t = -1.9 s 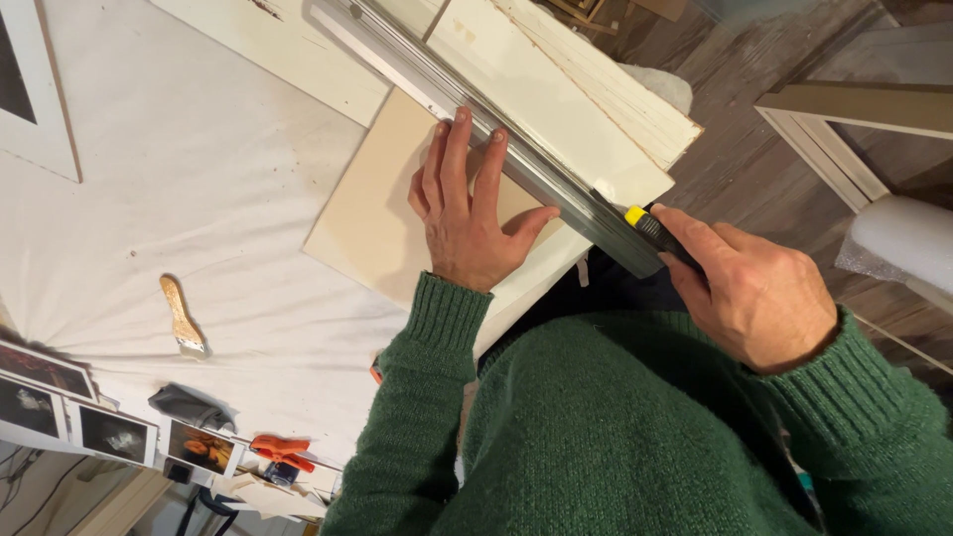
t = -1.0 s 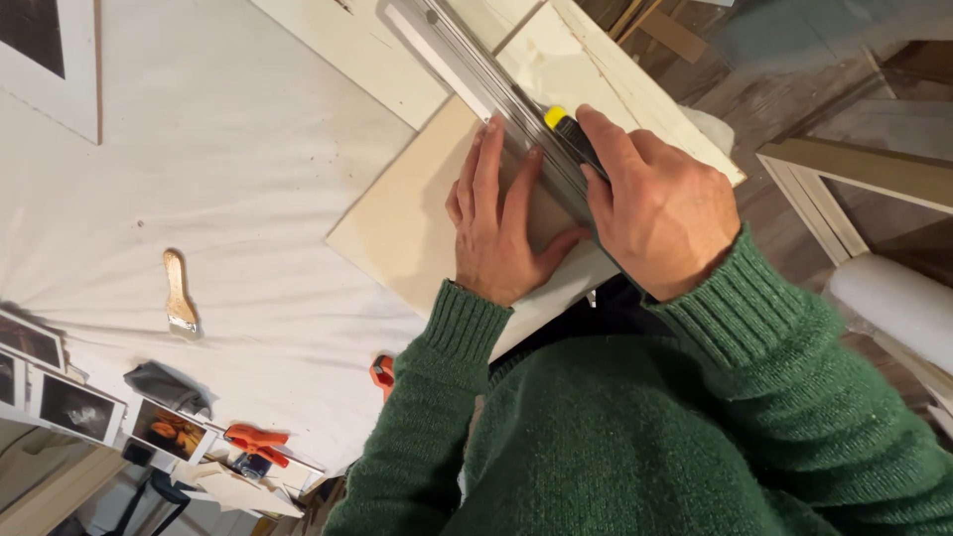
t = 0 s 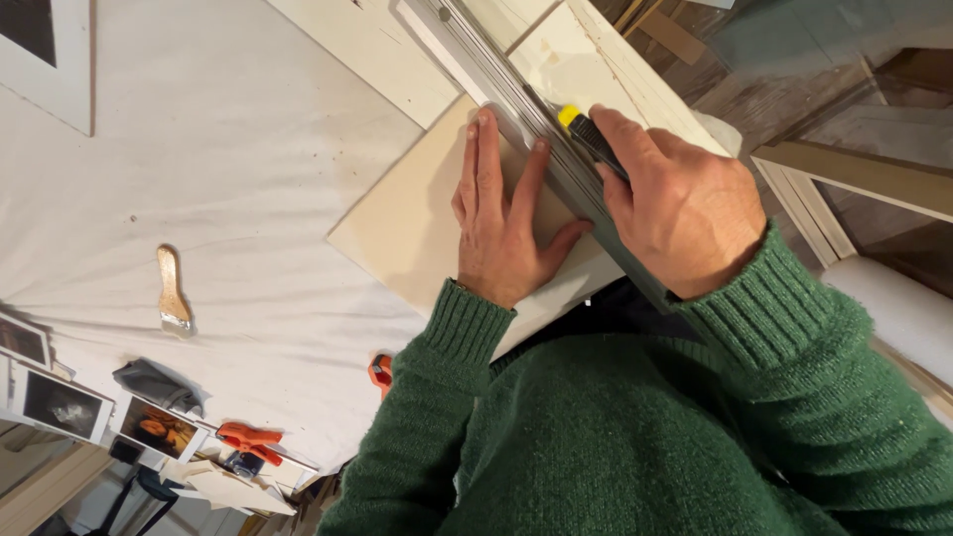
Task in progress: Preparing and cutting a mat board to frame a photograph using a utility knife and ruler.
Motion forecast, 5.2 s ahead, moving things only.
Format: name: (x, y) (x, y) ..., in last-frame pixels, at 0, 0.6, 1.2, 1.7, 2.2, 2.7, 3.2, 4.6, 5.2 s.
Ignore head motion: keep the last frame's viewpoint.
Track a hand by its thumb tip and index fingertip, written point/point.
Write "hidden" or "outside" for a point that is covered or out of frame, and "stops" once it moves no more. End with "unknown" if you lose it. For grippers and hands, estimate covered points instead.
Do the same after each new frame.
yellow and black utility knife: (590, 137) (710, 275) (730, 293) (774, 284) (802, 193) (840, 162) (831, 168) (365, 328) (365, 328)
orange spring clamp: (380, 372) (380, 372) (380, 372) (380, 372) (380, 372) (380, 372) (380, 372) (363, 381) (653, 304)
long metal ruler: (533, 131) (533, 131) (533, 131) (533, 131) (533, 131) (598, 126) (599, 122) (567, 143) (567, 143)
beige mat board: (450, 217) (450, 217) (450, 217) (450, 217) (450, 217) (499, 192) (496, 183) (483, 191) (483, 191)
white rectangular panel: (573, 149) (573, 149) (573, 149) (573, 149) (600, 132) (616, 114) (616, 112) (593, 115) (593, 115)
left hand: (588, 224)/(537, 142) (601, 236)/(554, 137) (599, 222)/(552, 129) (580, 210)/(513, 127) (376, 172)/(314, 138) (379, 186)/(322, 155) (359, 193)/(311, 167) (380, 373)/(336, 349) (581, 239)/(569, 176)
right hand: (605, 168)/(602, 105) (706, 296)/(710, 243) (723, 315)/(729, 256) (739, 305)/(765, 277) (736, 195)/(767, 189) (766, 156)/(804, 153) (772, 160)/(797, 155) (411, 399)/(411, 326) (631, 332)/(631, 306)

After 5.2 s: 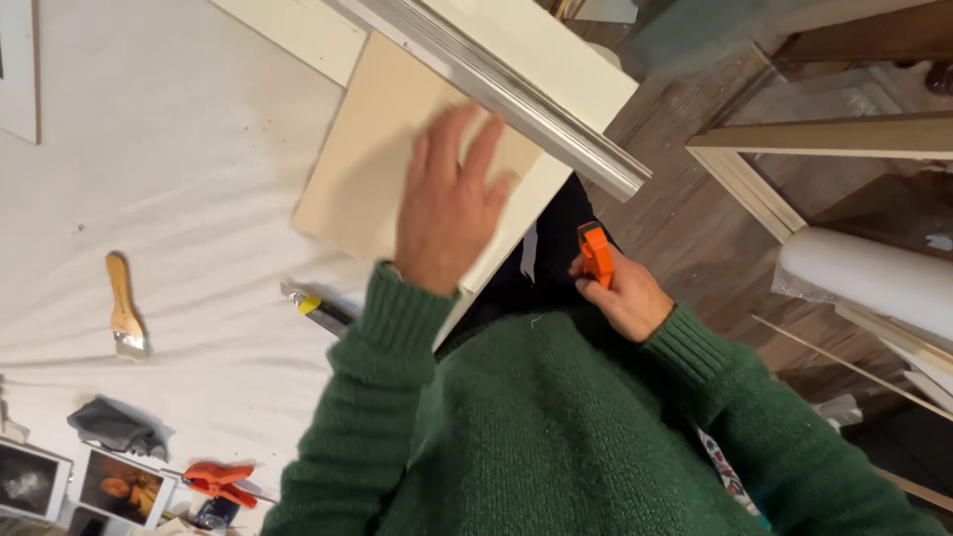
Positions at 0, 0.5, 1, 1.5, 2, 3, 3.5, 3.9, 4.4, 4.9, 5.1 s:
yellow and black utility knife: (323, 313) (323, 313) (323, 313) (323, 313) (327, 356) (773, 172) (727, 122) (706, 110) (694, 104) (635, 109) (557, 125)
orange spring clamp: (597, 255) (584, 218) (572, 195) (600, 214) stops
left hand: (519, 181)/(498, 119) (450, 147)/(496, 97) (450, 147)/(493, 99) (342, 272)/(292, 250) (351, 350)/(313, 334) (519, 85)/(460, 21) (540, 113)/(501, 33) (550, 109)/(502, 19) (556, 112)/(509, 25) (641, 130)/(638, 107) (585, 146)/(557, 138)
right hand: (583, 287)/(579, 264) (572, 242)/(580, 247) (557, 217)/(565, 234) (609, 305)/(626, 297) (563, 366)/(586, 360) (755, 159)/(733, 131) (706, 168)/(712, 120) (692, 162)/(693, 103) (690, 149)/(683, 92) (623, 194)/(644, 117) (629, 244)/(639, 220)

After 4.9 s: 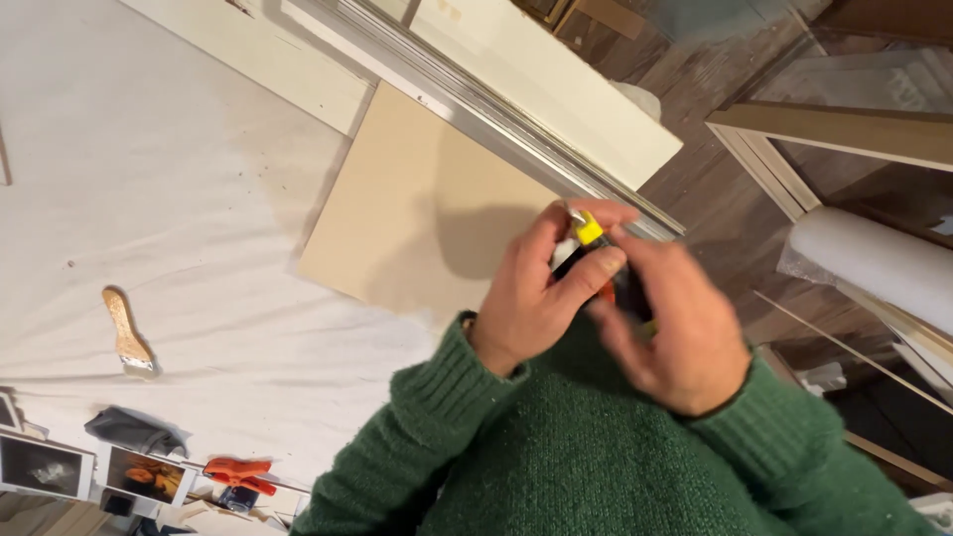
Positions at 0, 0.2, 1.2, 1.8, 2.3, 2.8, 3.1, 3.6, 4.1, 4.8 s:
yellow and black utility knife: (605, 253) (526, 258) (518, 220) (560, 282) (697, 219) (704, 216) (702, 212) (697, 210) (692, 211) (769, 188)
orange spring clamp: (606, 292) (606, 292) (592, 249) (611, 260) stops
left hand: (616, 255)/(617, 216) (564, 246)/(536, 235) (518, 226)/(518, 144) (591, 261)/(559, 248) (543, 200)/(519, 134) (561, 186)/(528, 120) (559, 182)/(523, 120) (573, 189)/(538, 121) (584, 162)/(535, 111) (582, 162)/(532, 121)
right hand: (601, 305)/(622, 235) (614, 330)/(626, 301) (593, 279)/(599, 275) (573, 353)/(597, 285) (708, 256)/(715, 199) (719, 245)/(717, 197) (715, 241)/(714, 194) (714, 238)/(712, 189) (712, 243)/(705, 192) (716, 229)/(739, 218)

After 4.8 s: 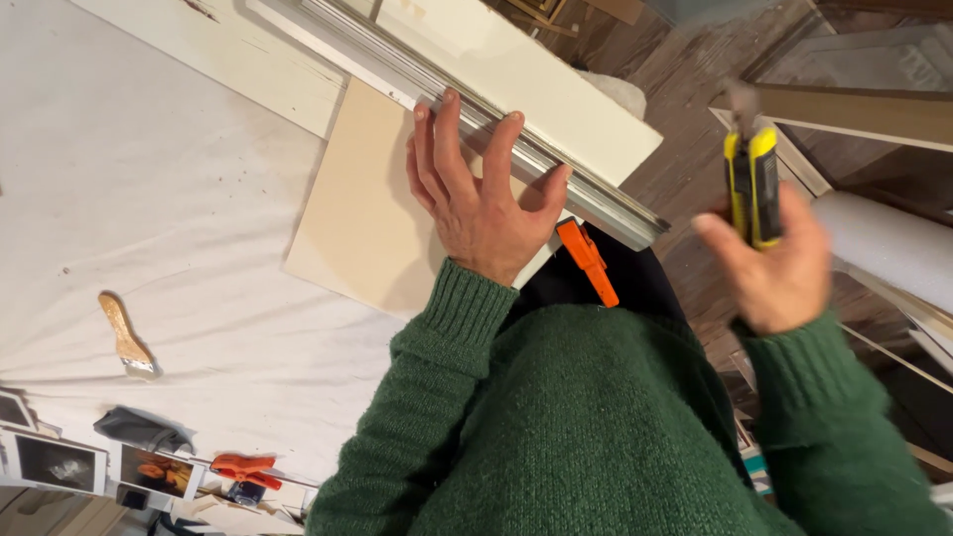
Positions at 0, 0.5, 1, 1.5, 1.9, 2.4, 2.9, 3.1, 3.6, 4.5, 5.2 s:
yellow and black utility knife: (753, 182) (722, 195) (723, 182) (720, 181) (723, 177) (723, 179) (692, 226) (687, 221) (678, 210) (681, 185) (466, 82)
left hand: (564, 157)/(511, 116) (558, 156)/(504, 116) (560, 153)/(505, 115) (560, 155)/(502, 114) (557, 152)/(492, 113) (554, 150)/(491, 109) (548, 186)/(486, 121) (542, 190)/(484, 121) (552, 175)/(481, 114) (547, 184)/(496, 124) (527, 181)/(476, 124)
right hand: (702, 223)/(726, 212) (657, 230)/(678, 218) (659, 222)/(682, 207) (658, 220)/(680, 204) (658, 217)/(680, 202) (657, 218)/(677, 204) (700, 250)/(710, 200) (697, 251)/(703, 195) (689, 235)/(693, 185) (690, 212)/(699, 159) (502, 110)/(486, 55)

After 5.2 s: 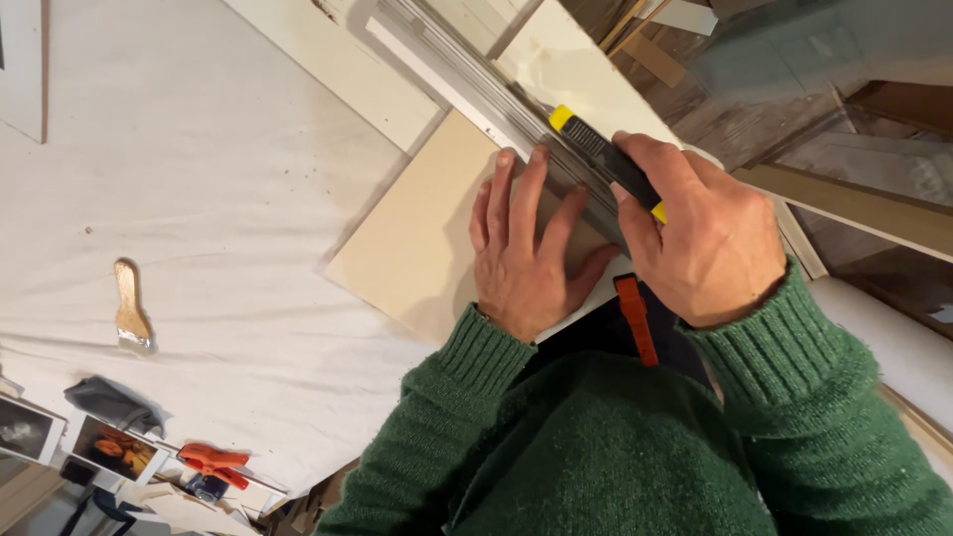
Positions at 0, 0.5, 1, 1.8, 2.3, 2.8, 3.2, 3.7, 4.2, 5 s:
yellow and black utility knife: (599, 153) (604, 145) (676, 173) (748, 293) (748, 294) (819, 257) (786, 177) (780, 189) (784, 203) (771, 204)
left hand: (611, 247)/(580, 184) (611, 247)/(585, 187) (619, 247)/(589, 188) (626, 234)/(594, 180) (625, 236)/(590, 182) (619, 236)/(600, 177) stops
right hand: (626, 188)/(628, 135) (629, 179)/(631, 126) (689, 205)/(706, 156) (764, 332)/(769, 277) (767, 337)/(768, 278) (823, 290)/(841, 267) (779, 211)/(786, 191) (771, 221)/(782, 207) (779, 234)/(801, 220) (763, 236)/(787, 223)

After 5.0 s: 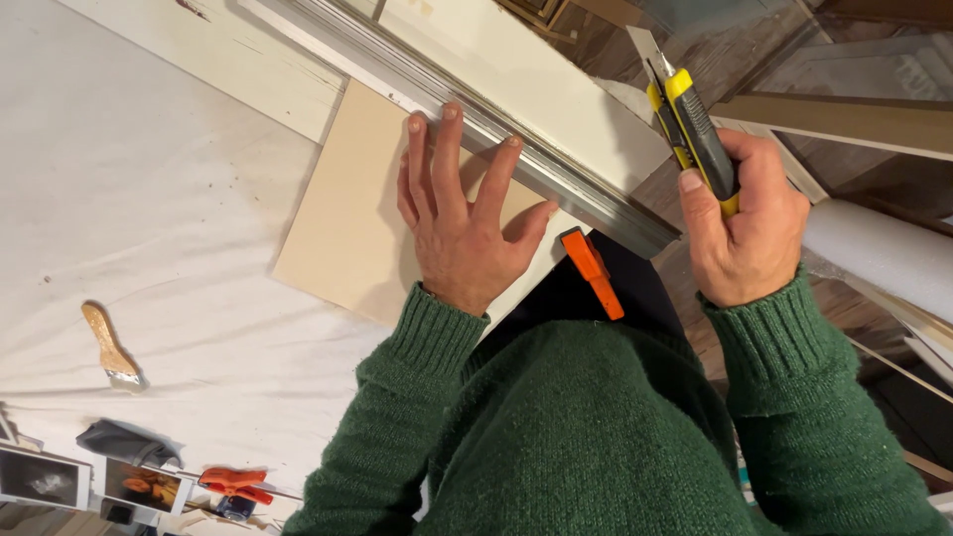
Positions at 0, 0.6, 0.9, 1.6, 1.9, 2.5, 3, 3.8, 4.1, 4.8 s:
yellow and black utility knife: (694, 137) (691, 180) (682, 228) (675, 228) (628, 165) (483, 93) (670, 223) (508, 95) (497, 95) (702, 173)
left hand: (553, 197)/(513, 137) (552, 194)/(511, 136) (551, 193)/(511, 132) (550, 193)/(507, 133) (539, 200)/(500, 138) (538, 203)/(498, 139) (542, 198)/(501, 139) (539, 196)/(501, 133) (539, 199)/(501, 134) (557, 183)/(462, 120)
right hand: (692, 171)/(713, 153) (705, 194)/(719, 168) (708, 248)/(705, 215) (701, 256)/(697, 212) (647, 191)/(655, 148) (516, 125)/(508, 75) (694, 253)/(690, 208) (552, 131)/(536, 77) (529, 125)/(520, 77) (707, 205)/(730, 147)

